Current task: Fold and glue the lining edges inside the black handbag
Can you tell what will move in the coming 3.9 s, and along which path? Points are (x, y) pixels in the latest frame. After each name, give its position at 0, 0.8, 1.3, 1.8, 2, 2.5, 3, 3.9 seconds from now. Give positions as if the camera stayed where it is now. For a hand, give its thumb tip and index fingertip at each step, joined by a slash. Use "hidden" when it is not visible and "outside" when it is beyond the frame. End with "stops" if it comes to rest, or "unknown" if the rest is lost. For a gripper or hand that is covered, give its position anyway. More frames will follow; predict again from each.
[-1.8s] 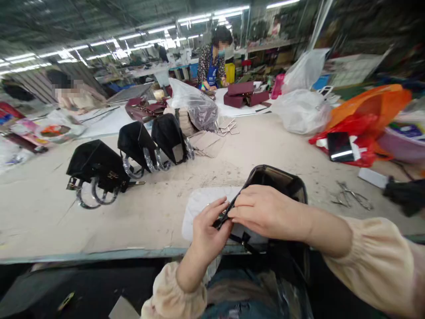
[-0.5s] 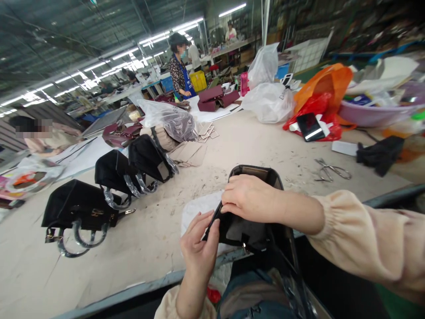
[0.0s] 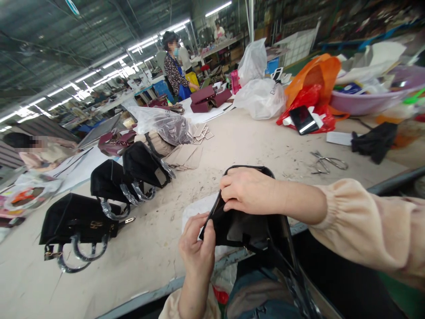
black handbag with lining: (251, 224) (249, 221) (249, 220) (252, 215) (252, 215) (250, 215) (242, 215) (241, 210)
left hand: (210, 223)/(213, 220) (210, 223)/(212, 221) (214, 218)/(216, 215) (215, 217)/(217, 219) (215, 218)/(217, 218) (214, 217)/(217, 218) (217, 193)/(209, 207) (219, 193)/(209, 206)
right hand: (224, 208)/(230, 204) (221, 200)/(228, 198) (222, 199)/(228, 196) (227, 190)/(230, 189) (226, 189)/(230, 188) (226, 187)/(224, 187) (234, 188)/(226, 178) (228, 174)/(224, 171)

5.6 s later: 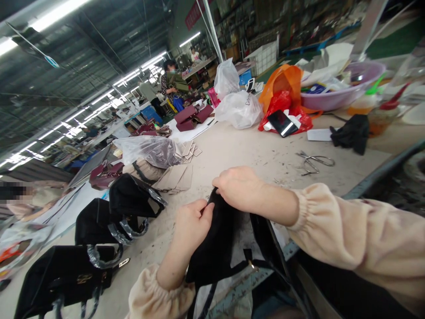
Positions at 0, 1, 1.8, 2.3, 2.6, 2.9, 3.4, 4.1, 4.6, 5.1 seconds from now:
black handbag with lining: (229, 239) (234, 240) (242, 259) (240, 263) (239, 249) (246, 238) (253, 238) (249, 245) (249, 242) (244, 239)
left hand: (211, 205)/(204, 220) (212, 192)/(208, 198) (197, 240)/(198, 258) (198, 246)/(190, 265) (209, 237)/(199, 244) (262, 198)/(277, 186) (257, 198)/(266, 188) (254, 196)/(249, 200) (256, 196)/(252, 202) (254, 198)/(250, 204)
right hand: (218, 188)/(221, 189) (281, 284)/(273, 218) (270, 202)/(262, 197) (270, 199)/(264, 196) (264, 197)/(259, 186) (267, 192)/(255, 176) (266, 191)/(260, 184) (273, 196)/(268, 193) (271, 190)/(266, 193) (302, 179)/(297, 177)

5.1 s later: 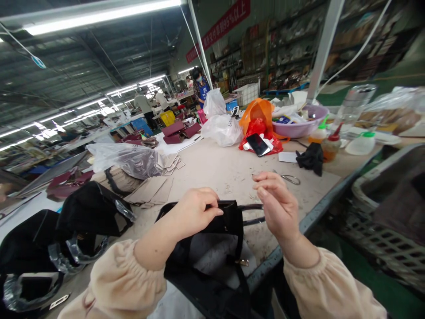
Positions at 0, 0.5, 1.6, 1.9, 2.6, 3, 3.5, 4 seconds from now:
black handbag with lining: (206, 257) (204, 258) (205, 253) (204, 252) (205, 249) (204, 252) (202, 249) (196, 244)
left hand: (222, 211)/(217, 217) (223, 216)/(218, 221) (220, 212)/(214, 219) (218, 209)/(213, 216) (218, 207)/(214, 216) (215, 205)/(209, 211) (213, 201)/(209, 208) (203, 203)/(198, 208)
right hand: (262, 191)/(256, 189) (233, 212)/(228, 210) (229, 208)/(226, 195) (228, 208)/(224, 193) (227, 205)/(226, 207) (228, 204)/(228, 206) (220, 201)/(220, 202) (216, 197)/(217, 200)

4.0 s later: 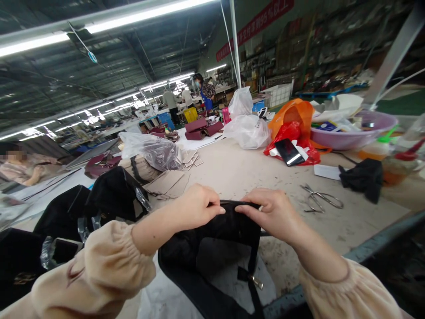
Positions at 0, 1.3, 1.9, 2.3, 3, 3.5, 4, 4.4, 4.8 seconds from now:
black handbag with lining: (212, 257) (207, 250) (208, 247) (207, 247) (205, 246) (207, 246) (206, 246) (206, 247) (211, 242)
left hand: (225, 210)/(217, 215) (218, 208)/(209, 214) (213, 202)/(205, 210) (214, 200)/(207, 209) (203, 205)/(196, 212) (205, 201)/(198, 210) (206, 200)/(199, 210) (205, 201)/(198, 210) (199, 207)/(196, 205)
right hand: (240, 206)/(241, 210) (231, 202)/(233, 208) (230, 202)/(238, 212) (232, 207)/(240, 214) (224, 202)/(229, 210) (228, 205)/(232, 211) (229, 205)/(233, 210) (218, 204)/(221, 211) (223, 200)/(226, 206)

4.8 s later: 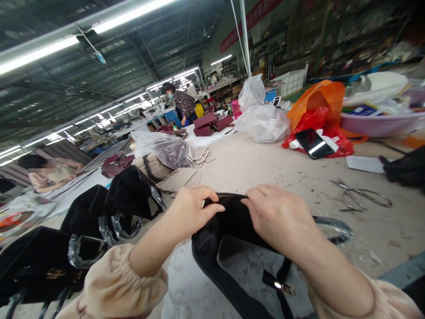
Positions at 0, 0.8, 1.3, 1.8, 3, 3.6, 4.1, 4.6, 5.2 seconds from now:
black handbag with lining: (240, 248) (239, 249) (238, 254) (255, 259) (275, 266) (281, 275) (283, 267) (283, 263) (281, 261)
left hand: (223, 208)/(219, 205) (223, 197)/(218, 204) (222, 199)/(217, 206) (230, 213)/(227, 188) (251, 203)/(250, 205) (261, 208)/(264, 190) (246, 207)/(241, 202) (254, 207)/(247, 206) (246, 198)/(242, 205)
right hand: (249, 200)/(253, 206) (252, 205)/(256, 213) (240, 207)/(246, 213) (253, 203)/(257, 210) unknown

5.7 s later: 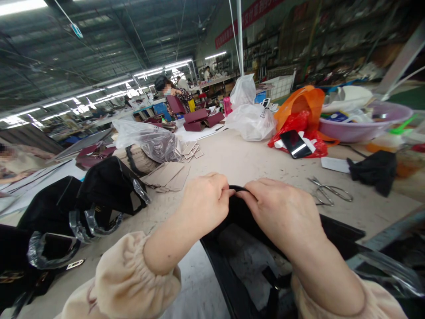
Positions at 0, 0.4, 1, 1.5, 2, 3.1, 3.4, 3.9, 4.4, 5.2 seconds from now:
black handbag with lining: (258, 248) (257, 247) (257, 247) (256, 250) (270, 252) (262, 252) (263, 252) (263, 253) (265, 252) (262, 243)
left hand: (229, 190)/(224, 197) (230, 190)/(226, 197) (226, 204)/(220, 190) (217, 204)/(222, 185) (230, 199)/(230, 196) (221, 204)/(219, 202) (224, 205)/(222, 212) (230, 207)/(228, 204) (224, 198)/(227, 192) (227, 193)/(233, 191)
right hand: (245, 194)/(254, 200) (246, 192)/(251, 200) (245, 190)/(247, 198) (254, 194)/(257, 203) (258, 192)/(260, 201) (252, 192)/(255, 200) (253, 191)/(255, 200) (252, 192)/(254, 200) (246, 192)/(247, 192) (249, 186)/(244, 180)

